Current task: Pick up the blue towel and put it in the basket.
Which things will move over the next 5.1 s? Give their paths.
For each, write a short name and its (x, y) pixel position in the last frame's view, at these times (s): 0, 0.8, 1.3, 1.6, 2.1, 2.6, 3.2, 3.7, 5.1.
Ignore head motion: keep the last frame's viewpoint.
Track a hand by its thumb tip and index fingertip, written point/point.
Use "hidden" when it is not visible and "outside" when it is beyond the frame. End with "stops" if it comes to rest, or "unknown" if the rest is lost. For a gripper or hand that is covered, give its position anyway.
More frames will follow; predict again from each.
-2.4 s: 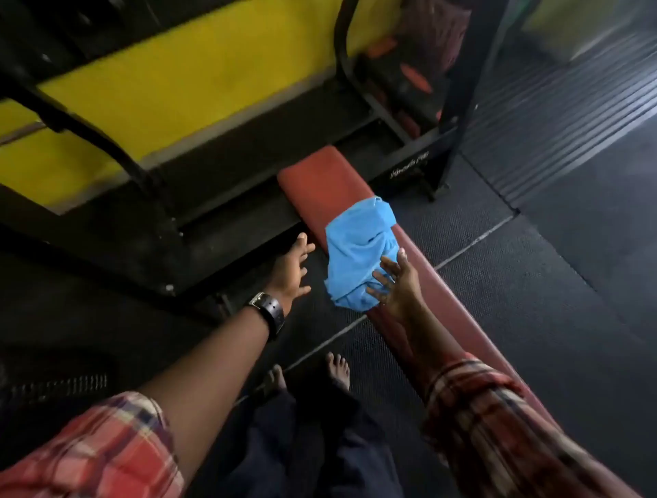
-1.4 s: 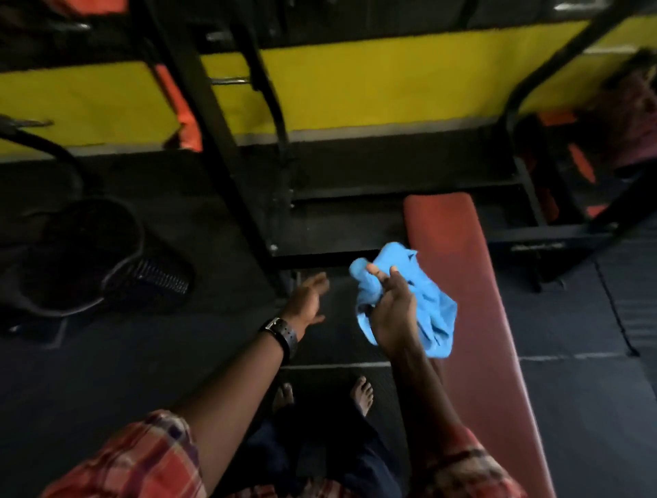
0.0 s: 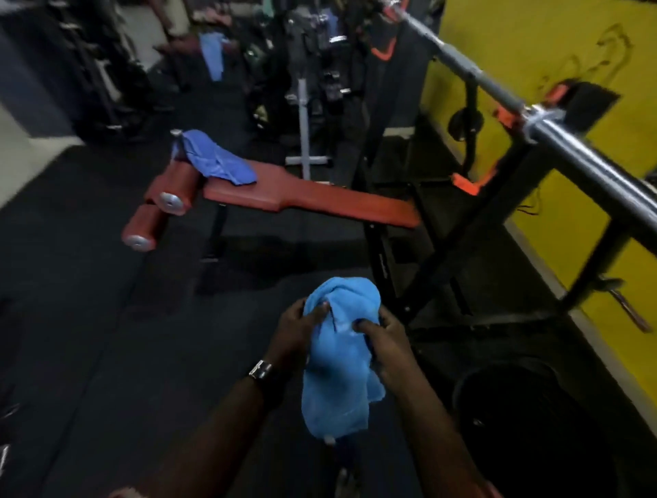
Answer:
turquoise blue towel: (341, 349) (224, 170) (174, 159) (154, 140) (169, 149) (173, 161) (168, 179) (184, 185) (400, 307)
violet-blue towel with white stitching: (216, 159) (216, 159) (216, 159) (216, 159) (214, 159) (215, 163) (192, 155) (241, 170) (398, 410)
left hand: (326, 303)/(331, 304) (226, 175)/(227, 180) (170, 152)/(156, 144) (151, 132)/(145, 125) (165, 143)/(158, 133) (176, 150)/(174, 150) (178, 167)/(173, 158) (208, 171)/(212, 172) (432, 290)/(446, 284)
right hand: (355, 326)/(352, 303) (239, 162)/(235, 158) (212, 134)/(214, 129) (212, 141)/(209, 140) (207, 158)/(212, 160) (204, 172)/(221, 174) (186, 157)/(185, 154) (223, 166)/(233, 163) (387, 447)/(400, 450)

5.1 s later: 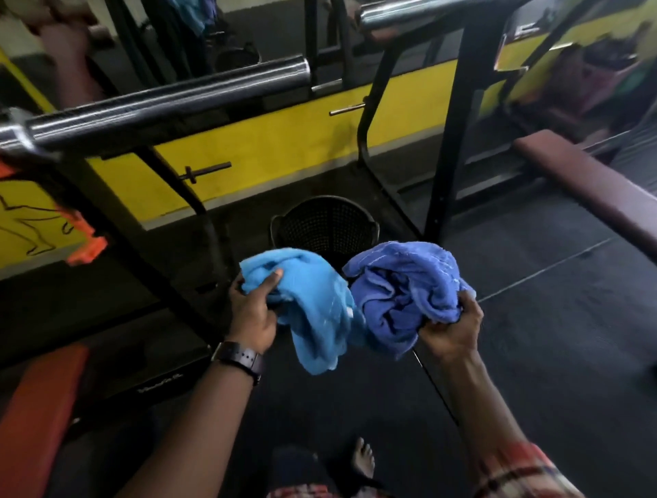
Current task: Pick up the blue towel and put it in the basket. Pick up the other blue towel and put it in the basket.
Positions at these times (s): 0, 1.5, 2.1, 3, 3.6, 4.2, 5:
turquoise blue towel: (310, 303) (350, 198) hidden hidden hidden hidden hidden
violet-blue towel with white stitching: (406, 291) (344, 168) (356, 194) hidden hidden hidden hidden
left hand: (284, 272)/(272, 261) (313, 193)/(302, 194) (305, 246)/(292, 244) outside unknown
right hand: (449, 285)/(437, 281) (345, 163)/(340, 162) (313, 206)/(303, 210) outside unknown

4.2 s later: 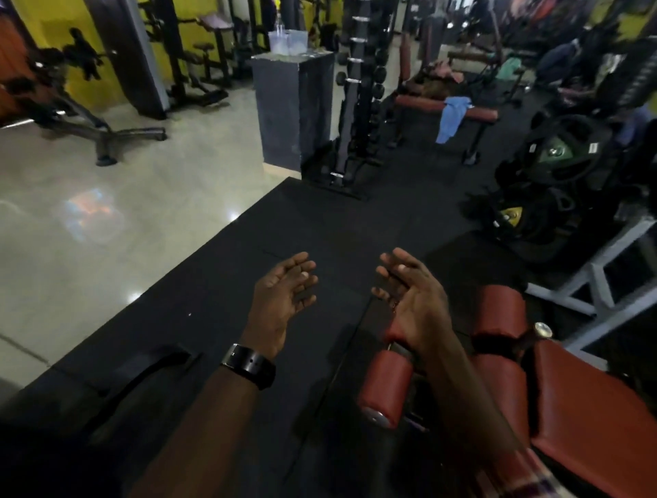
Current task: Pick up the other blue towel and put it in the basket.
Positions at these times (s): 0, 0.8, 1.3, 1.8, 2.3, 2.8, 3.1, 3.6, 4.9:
left hand: (305, 274)/(308, 255) (342, 127)/(344, 120) (371, 99)/(374, 95) (410, 89)/(412, 88) (440, 78)/(442, 75) (468, 67)/(471, 64) (476, 67)/(478, 64) (476, 69)/(477, 68) (475, 86)/(473, 90)
right hand: (397, 270)/(394, 253) (400, 130)/(398, 123) (418, 104)/(417, 98) (453, 102)/(452, 99) (473, 81)/(472, 78) (498, 71)/(498, 69) (506, 70)/(505, 69) (499, 68)/(498, 67) (496, 75)/(495, 75)

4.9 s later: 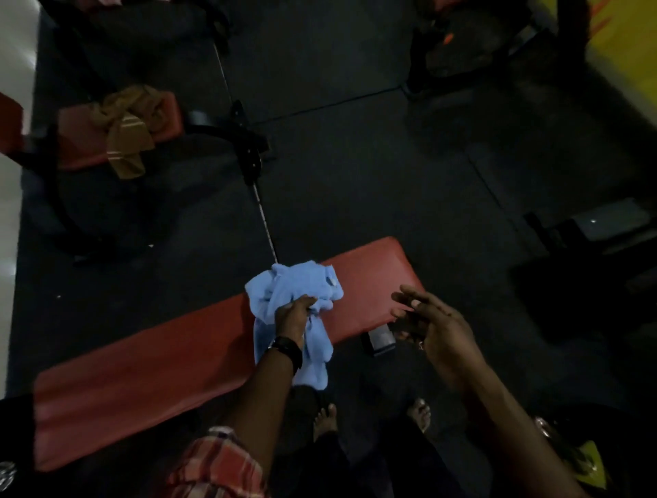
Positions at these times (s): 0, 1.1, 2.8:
pale blue towel: (293, 303) (631, 213) outside
left hand: (314, 300)/(312, 303) outside outside
right hand: (413, 306)/(401, 291) outside outside

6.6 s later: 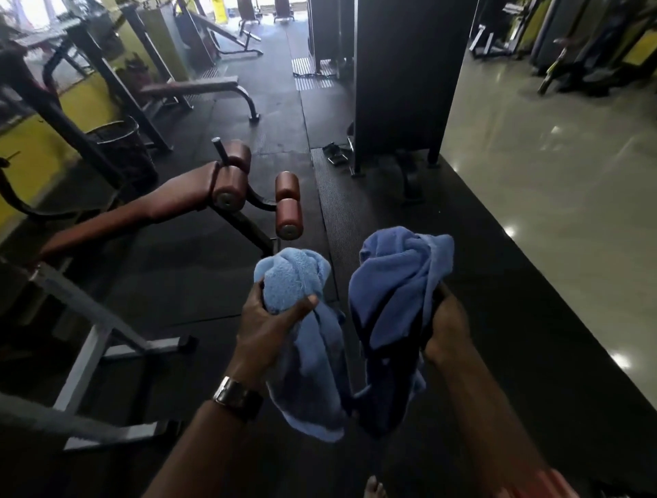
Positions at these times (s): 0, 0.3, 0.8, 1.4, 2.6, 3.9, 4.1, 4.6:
pale blue towel: (304, 337) (325, 246) (329, 142) (330, 85) (262, 53) (146, 55) (125, 54) (99, 70)
dark blue towel: hidden (394, 267) (373, 197) (358, 145) (284, 99) (167, 91) (148, 89) (116, 93)
left hand: (315, 298)/(289, 272) (332, 220)/(311, 207) (336, 116)/(322, 124) (330, 68)/(319, 76) (258, 45)/(249, 48) (133, 50)/(133, 52) (116, 53)/(115, 51) (82, 66)/(86, 71)

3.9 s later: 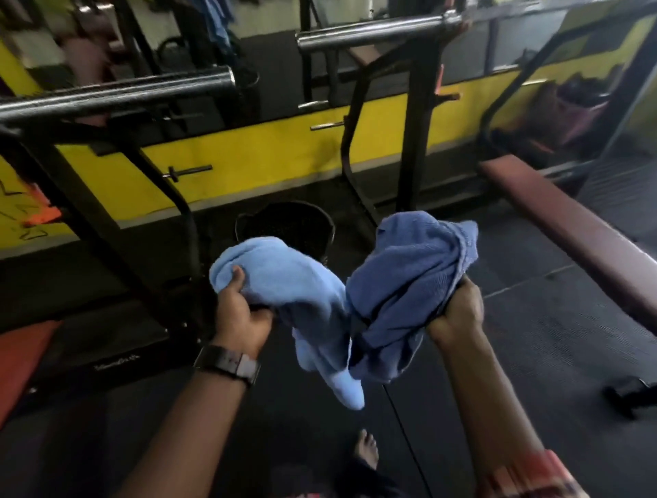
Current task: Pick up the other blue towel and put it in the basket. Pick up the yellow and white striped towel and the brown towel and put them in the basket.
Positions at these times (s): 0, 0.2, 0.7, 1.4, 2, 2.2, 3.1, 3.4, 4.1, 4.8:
pale blue towel: (298, 298) (278, 232) (272, 184) hidden hidden hidden hidden hidden hidden hidden
dark blue towel: (409, 285) (387, 244) (351, 192) (286, 259) (286, 259) (286, 259) hidden hidden hidden hidden
left hand: (255, 271)/(271, 263) (240, 223)/(251, 212) (234, 165)/(254, 168) (191, 178)/(206, 179) (120, 315)/(129, 302) outside unknown
right hand: (454, 266)/(432, 259) (414, 200)/(399, 197) (343, 126)/(335, 122) (292, 138)/(283, 133) (211, 195)/(198, 198) (150, 289)/(128, 298) unknown

